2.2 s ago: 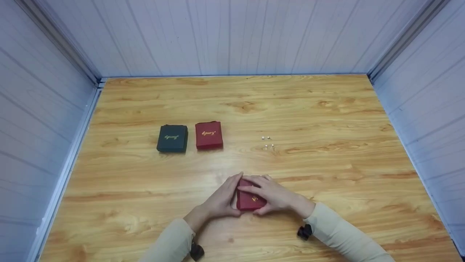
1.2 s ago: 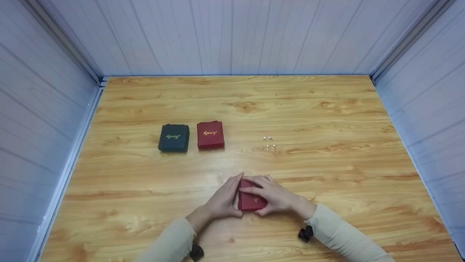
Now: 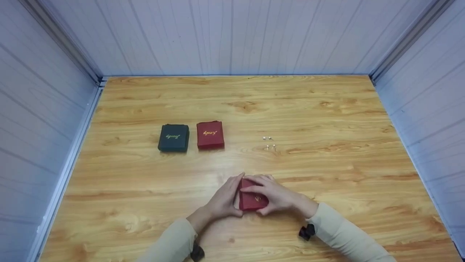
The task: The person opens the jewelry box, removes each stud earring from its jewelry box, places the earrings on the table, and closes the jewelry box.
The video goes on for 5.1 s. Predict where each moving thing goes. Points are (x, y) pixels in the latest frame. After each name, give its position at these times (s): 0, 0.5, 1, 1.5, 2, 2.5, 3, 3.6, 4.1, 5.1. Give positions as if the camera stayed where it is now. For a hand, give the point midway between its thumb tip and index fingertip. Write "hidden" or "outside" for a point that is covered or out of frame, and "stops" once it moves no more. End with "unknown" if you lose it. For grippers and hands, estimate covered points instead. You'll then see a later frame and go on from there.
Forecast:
red jewelry box lid: (254, 195) (254, 194) (255, 194) (258, 192) (267, 186) (278, 184) (288, 180) stops
red jewelry box base with black lining: (253, 204) (252, 204) (254, 203) (255, 203) (255, 196) stops
right hand: (247, 201) (248, 200) (249, 201) (253, 199) (260, 192) (271, 190) (280, 185) stops

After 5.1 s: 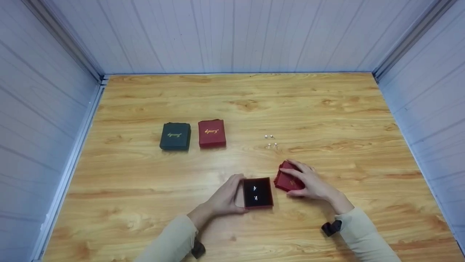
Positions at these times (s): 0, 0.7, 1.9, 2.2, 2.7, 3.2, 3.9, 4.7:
right hand: (282, 180) (278, 175) (266, 179) (263, 181) (259, 184) (256, 185) (252, 186) (252, 187)

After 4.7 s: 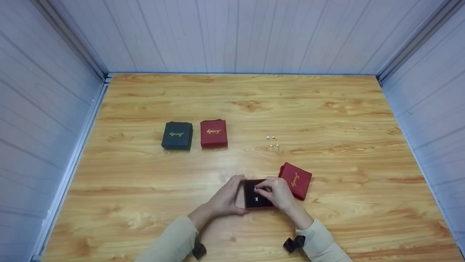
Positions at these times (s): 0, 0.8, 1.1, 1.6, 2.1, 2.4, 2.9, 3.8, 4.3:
small silver stud earring: (256, 189) (256, 189) (257, 188) (260, 183) (260, 175) (261, 170) (264, 160) (263, 147) (263, 144)
right hand: (253, 188) (253, 187) (255, 186) (258, 182) (259, 174) (259, 168) (262, 159) (261, 145) (261, 142)

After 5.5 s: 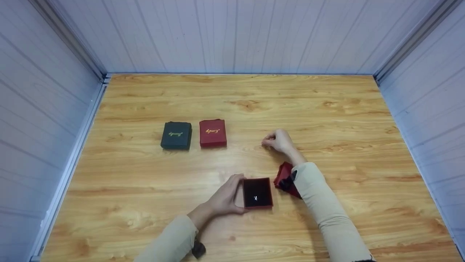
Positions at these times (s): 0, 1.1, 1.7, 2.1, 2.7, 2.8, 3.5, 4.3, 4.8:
right hand: (260, 141) (263, 145) (265, 155) (265, 163) (261, 176) (261, 177) (254, 188) (253, 193) (253, 195)

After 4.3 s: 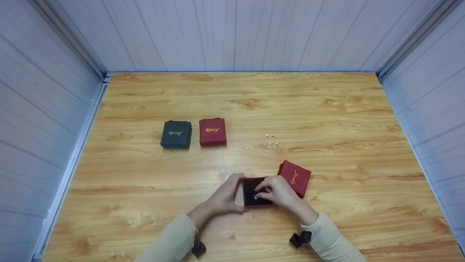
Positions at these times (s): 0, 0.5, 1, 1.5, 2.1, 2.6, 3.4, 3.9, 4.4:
small silver stud earring: (255, 197) (255, 197) (255, 196) (255, 197) (255, 197) (255, 195) (259, 187) (259, 180) (259, 170)
right hand: (253, 192) (253, 194) (252, 195) (252, 196) (252, 195) (253, 194) (257, 185) (258, 179) (257, 168)

